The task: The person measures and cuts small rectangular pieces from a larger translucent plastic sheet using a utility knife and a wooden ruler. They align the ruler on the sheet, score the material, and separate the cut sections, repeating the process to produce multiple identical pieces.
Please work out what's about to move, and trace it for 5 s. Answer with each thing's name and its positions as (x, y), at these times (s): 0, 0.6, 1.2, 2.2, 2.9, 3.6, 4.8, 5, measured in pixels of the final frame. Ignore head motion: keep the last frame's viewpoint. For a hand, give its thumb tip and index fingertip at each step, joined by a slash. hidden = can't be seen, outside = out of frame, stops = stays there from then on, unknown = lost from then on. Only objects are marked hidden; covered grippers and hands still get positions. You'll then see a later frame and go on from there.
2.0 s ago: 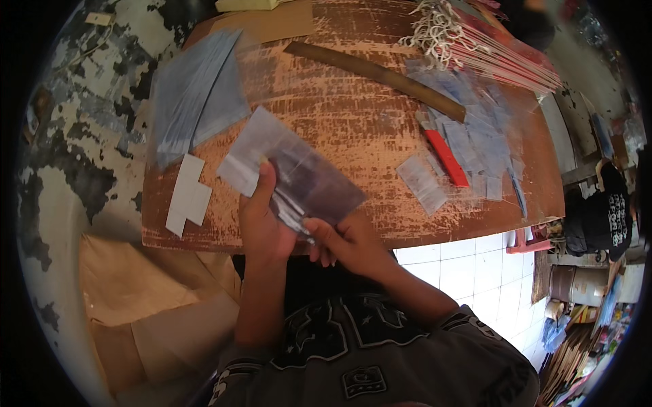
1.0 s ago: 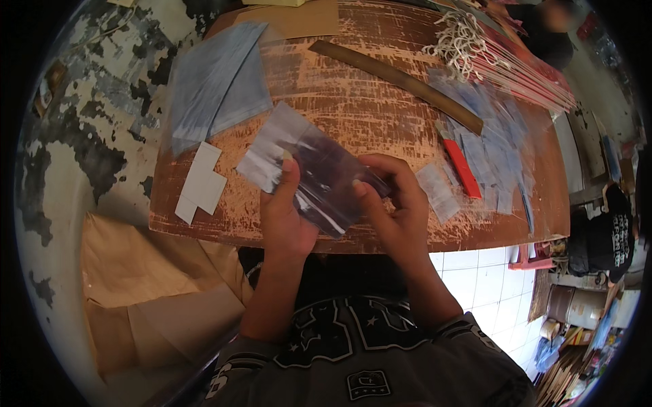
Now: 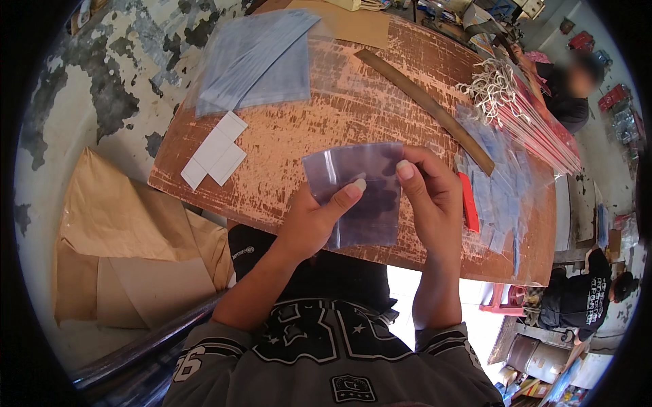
stack of translucent rectangular plastic sheets: (357, 194) (358, 190) (311, 147) (326, 194) (394, 225) (372, 229) (352, 195) (352, 195)
left hand: (358, 185)/(361, 171) (359, 180)/(362, 165) (309, 147)/(305, 128) (291, 178)/(314, 161) (380, 210)/(390, 197) (355, 213)/(366, 202) (295, 163)/(299, 151) (294, 163)/(299, 153)
right hand: (398, 165)/(389, 153) (400, 156)/(388, 151) (371, 190)/(396, 150) (373, 225)/(376, 201) (399, 256)/(400, 234) (377, 263)/(373, 246) (362, 224)/(356, 216) (361, 224)/(356, 213)

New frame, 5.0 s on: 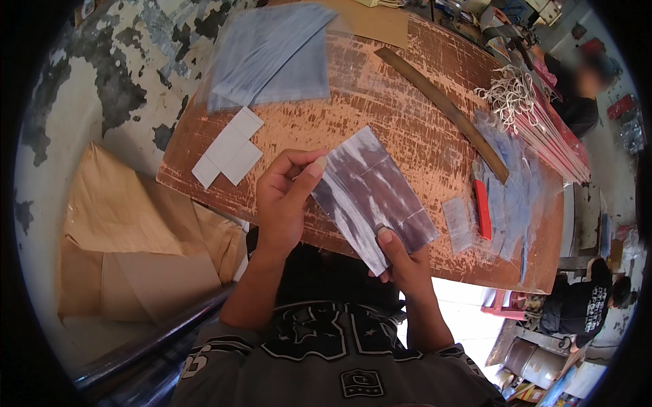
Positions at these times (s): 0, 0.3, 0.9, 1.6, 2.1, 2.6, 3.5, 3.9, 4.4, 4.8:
stack of translucent rectangular plastic sheets: (373, 200) (371, 190) (360, 196) (355, 190) (348, 174) (353, 180) stops
red utility knife: (482, 206) (482, 206) (482, 206) (482, 206) (479, 189) (493, 188) (391, 217) (389, 215) (390, 217) (394, 223)
left hand: (315, 166)/(320, 155) (324, 163)/(331, 147) (297, 128)/(315, 135) (357, 113)/(337, 135) (353, 115)/(326, 126) (360, 122)/(328, 128) (363, 125)/(336, 130) stops
right hand: (382, 230)/(375, 217) (380, 223)/(373, 214) (373, 226)/(363, 212) (367, 205)/(354, 199) (470, 201)/(474, 196) (487, 198)/(490, 188) (409, 247)/(388, 209) (411, 249)/(387, 203) (413, 252)/(388, 206) (417, 259)/(392, 214)

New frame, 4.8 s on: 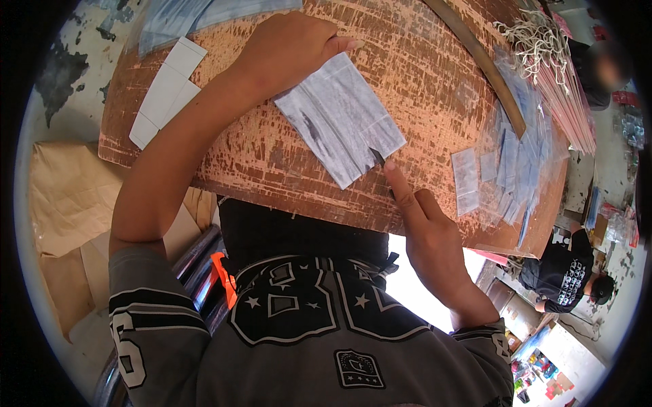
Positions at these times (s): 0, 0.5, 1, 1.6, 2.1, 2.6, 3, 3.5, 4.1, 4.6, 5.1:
stack of translucent rectangular plastic sheets: (338, 119) (339, 119) (338, 119) (338, 119) (339, 119) (337, 112) (334, 107) (349, 140) (350, 148) (352, 155) (352, 154)
red utility knife: (390, 176) (392, 178) (393, 182) (394, 183) (395, 185) (475, 165) (483, 136) (487, 153) stops
left hand: (350, 42)/(312, 50) (352, 44)/(310, 50) (347, 42)/(311, 50) (348, 44)/(313, 50) (349, 43)/(313, 51) (350, 36)/(311, 47) (313, 21)/(274, 43) (244, 68)/(243, 97) (301, 152)/(280, 122) (309, 155)/(314, 138) (312, 157)/(309, 136)
right hand: (415, 220)/(389, 167) (418, 227)/(395, 175) (417, 230)/(395, 180) (419, 228)/(398, 181) (421, 229)/(398, 183) (472, 177)/(485, 141) (477, 143)/(499, 119) (405, 158)/(395, 128) (400, 153)/(393, 138) (399, 162)/(393, 139) (393, 163)/(392, 136)

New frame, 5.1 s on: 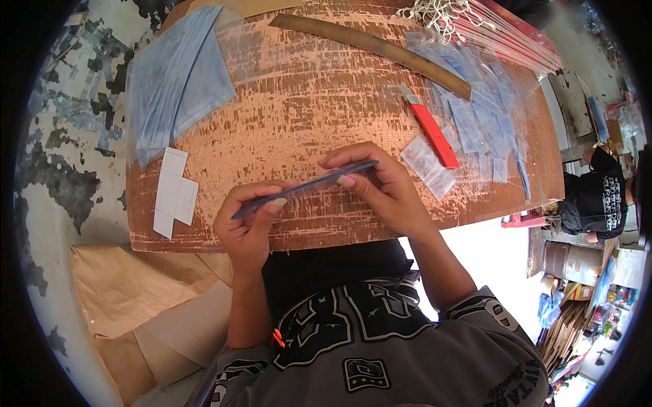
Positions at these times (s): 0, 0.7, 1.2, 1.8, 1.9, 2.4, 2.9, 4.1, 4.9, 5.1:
stack of translucent rectangular plastic sheets: (306, 189) (306, 189) (307, 191) (294, 179) (291, 174) (270, 158) (272, 153) (305, 201) (316, 208) (317, 207)
left hand: (277, 203)/(270, 189) (276, 202)/(269, 190) (274, 204)/(268, 193) (240, 173)/(236, 172) (226, 159)/(226, 155) (261, 172)/(270, 154) (263, 158)/(268, 144) (300, 202)/(308, 194) (311, 214)/(318, 201) (312, 215)/(319, 203)
right hand: (340, 182)/(332, 162) (348, 179)/(338, 171) (357, 181)/(347, 166) (351, 184)/(346, 179) (348, 179)/(340, 178) (326, 184)/(314, 175) (326, 184)/(317, 184) (336, 185)/(343, 194) (352, 176)/(349, 157) (354, 176)/(349, 157)

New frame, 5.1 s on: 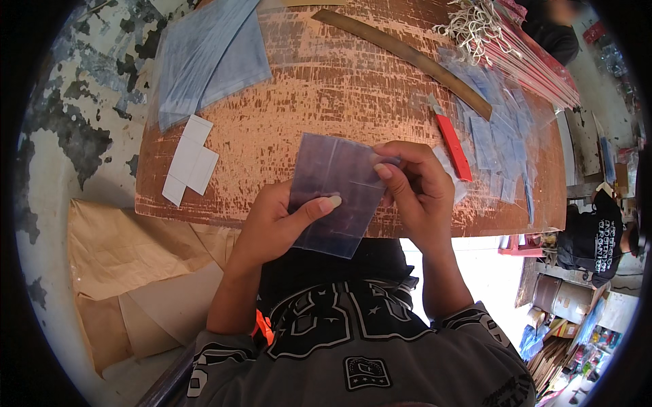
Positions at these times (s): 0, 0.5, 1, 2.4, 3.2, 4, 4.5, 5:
stack of translucent rectangular plastic sheets: (337, 194) (341, 196) (340, 200) (348, 189) (357, 146) (346, 153) (317, 153) (316, 155)
left hand: (331, 202)/(338, 193) (334, 202)/(342, 192) (331, 203)/(341, 193) (307, 204)/(310, 200) (298, 167)/(303, 177) (302, 168)/(311, 154) (279, 161)/(288, 152) (279, 164)/(285, 157)
right hand: (379, 170)/(377, 151) (383, 166)/(382, 146) (385, 157)/(378, 178) (397, 167)/(390, 180) (415, 138)/(402, 152) (399, 151)/(387, 161) (446, 157)/(441, 152) (378, 183)/(373, 171)

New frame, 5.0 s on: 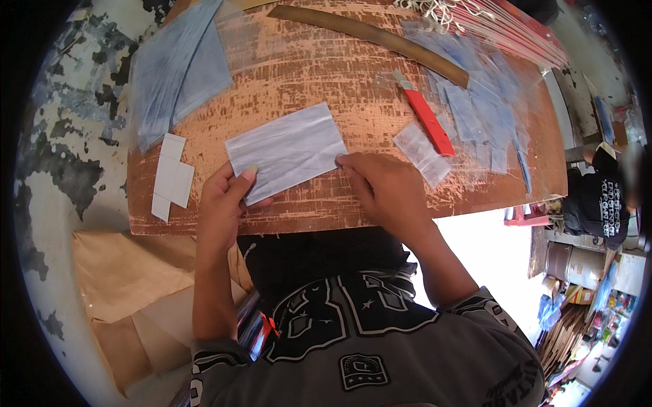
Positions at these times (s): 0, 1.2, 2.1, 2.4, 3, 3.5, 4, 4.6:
left hand: (251, 166)/(259, 158) (290, 180)/(285, 171) (296, 182)/(290, 172) (301, 179)/(291, 173) (304, 177)/(292, 168) (307, 179)/(294, 166) (306, 181)/(294, 168) (295, 170)/(288, 168)
right hand: (353, 171)/(346, 159) (420, 166)/(430, 150) (420, 166)/(427, 152) (421, 166)/(427, 156) (423, 164)/(427, 151) (423, 164)/(427, 158) (418, 162)/(426, 156) (420, 155)/(425, 145)

